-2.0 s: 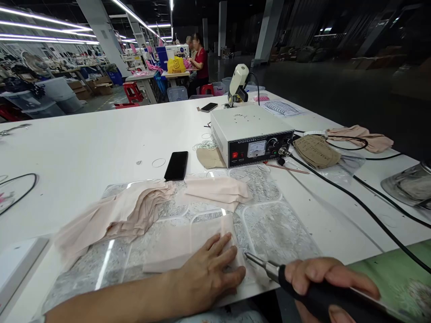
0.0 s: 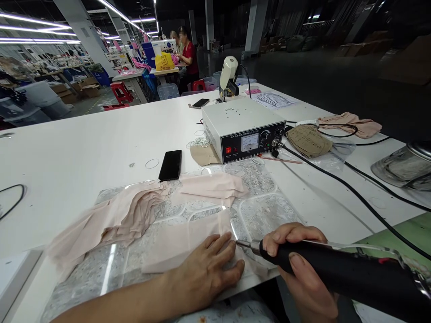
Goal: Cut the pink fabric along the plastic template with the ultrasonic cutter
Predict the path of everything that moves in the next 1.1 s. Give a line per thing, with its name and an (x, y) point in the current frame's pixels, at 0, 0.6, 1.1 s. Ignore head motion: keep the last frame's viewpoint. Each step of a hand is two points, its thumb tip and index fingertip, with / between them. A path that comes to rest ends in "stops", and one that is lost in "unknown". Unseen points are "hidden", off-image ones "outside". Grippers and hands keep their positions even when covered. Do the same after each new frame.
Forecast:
right hand: (291, 247)/(294, 245) (295, 248)/(298, 247) (295, 254)/(299, 255)

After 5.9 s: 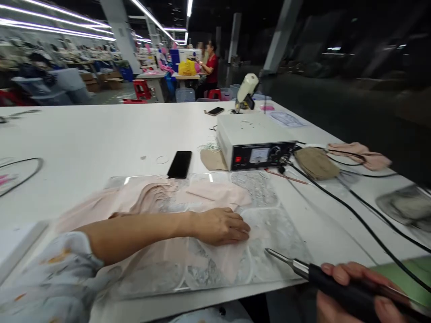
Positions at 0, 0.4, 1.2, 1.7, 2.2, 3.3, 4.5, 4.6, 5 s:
black ultrasonic cutter handpiece: hidden (375, 298) (368, 286) (362, 281) (359, 275) (343, 264) (344, 273) (344, 273) (357, 281)
left hand: (242, 244)/(247, 243) (248, 241)/(258, 242) (248, 240)/(258, 241) (247, 240)/(257, 242) (247, 240)/(256, 244) (249, 240)/(255, 243) (248, 240)/(255, 242) (249, 240)/(255, 242) (247, 244)/(258, 240)

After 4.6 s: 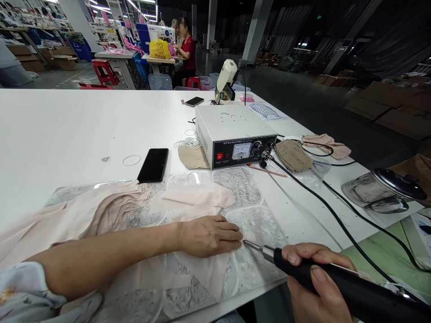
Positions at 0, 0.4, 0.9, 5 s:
black ultrasonic cutter handpiece: (330, 283) (341, 288) (345, 294) hidden
sheer pink fabric piece: (210, 264) (210, 264) (208, 266) (204, 252)
left hand: (233, 250)/(239, 249) (231, 254)/(242, 247) (218, 258)/(223, 255) (234, 294)/(244, 267)
right hand: (314, 266)/(319, 265) (326, 269)/(333, 265) (333, 277)/(340, 272) unknown

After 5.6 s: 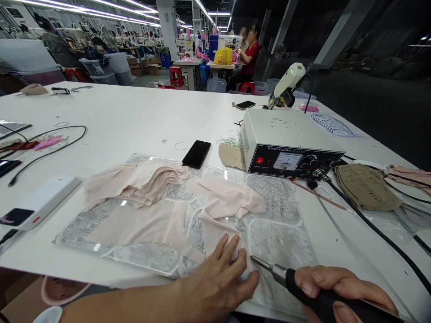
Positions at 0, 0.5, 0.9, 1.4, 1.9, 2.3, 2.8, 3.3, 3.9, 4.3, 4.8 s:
black ultrasonic cutter handpiece: hidden (324, 291) (324, 287) (324, 284) (317, 276) (316, 275) outside outside outside outside outside
sheer pink fabric piece: (221, 238) (221, 238) (221, 238) (221, 238) (221, 238) (221, 238) (232, 251) (257, 260) (237, 250) (235, 242) (235, 243)
left hand: (243, 292)/(258, 273) (246, 292)/(257, 272) (246, 289)/(257, 272) (248, 290)/(258, 272) (248, 289)/(257, 272) (247, 289)/(258, 272) (239, 254)/(249, 250) (270, 235)/(270, 234) (271, 257)/(281, 257) (274, 263)/(277, 264) (275, 263)/(279, 267)

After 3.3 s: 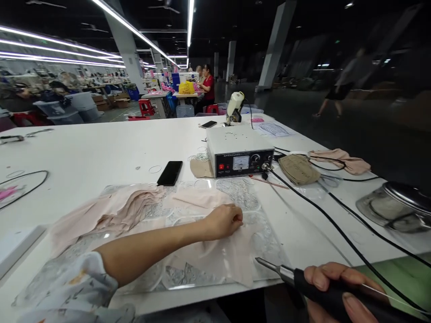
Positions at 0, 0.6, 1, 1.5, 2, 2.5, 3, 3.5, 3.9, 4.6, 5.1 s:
black ultrasonic cutter handpiece: (340, 300) outside outside outside (340, 322) outside outside outside outside (334, 315) (327, 307)
sheer pink fabric piece: (231, 249) (211, 243) (210, 238) (209, 238) stops
left hand: (239, 225)/(240, 225) (240, 242)/(248, 240) (246, 249)/(248, 248) (245, 247)/(249, 249) (241, 247)/(243, 254) (243, 248)/(243, 253) (240, 248)/(245, 256) (239, 247)/(248, 257) (238, 246)/(248, 257) stops
right hand: (349, 290)/(353, 287) (358, 316)/(360, 310) (343, 310)/(347, 306) (339, 308)/(344, 302) (336, 309)/(341, 307) (339, 310)/(339, 306) (337, 309)/(338, 303) (337, 309)/(339, 303) (335, 307)/(337, 303) (334, 304)/(337, 303) (319, 287)/(324, 291)

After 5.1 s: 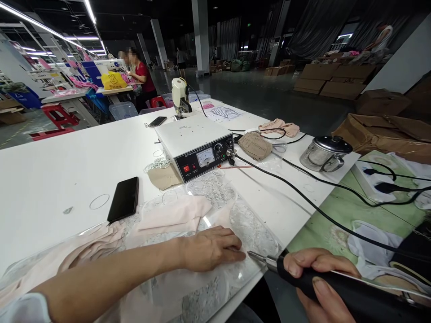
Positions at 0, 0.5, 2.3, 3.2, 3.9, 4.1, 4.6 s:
black ultrasonic cutter handpiece: (330, 288) (329, 287) (312, 265) (318, 271) (317, 274) hidden hidden
sheer pink fabric piece: (195, 276) (195, 276) (200, 264) stops
left hand: (231, 256)/(244, 258) (232, 257)/(245, 259) (230, 256)/(239, 249) (227, 253)/(237, 245) (224, 250)/(235, 242) (226, 251)/(235, 243) (227, 254)/(234, 242)
right hand: (317, 271)/(322, 271) (313, 270)/(317, 272) (295, 250)/(302, 249) (300, 257)/(305, 256) (291, 266)/(303, 258) unknown

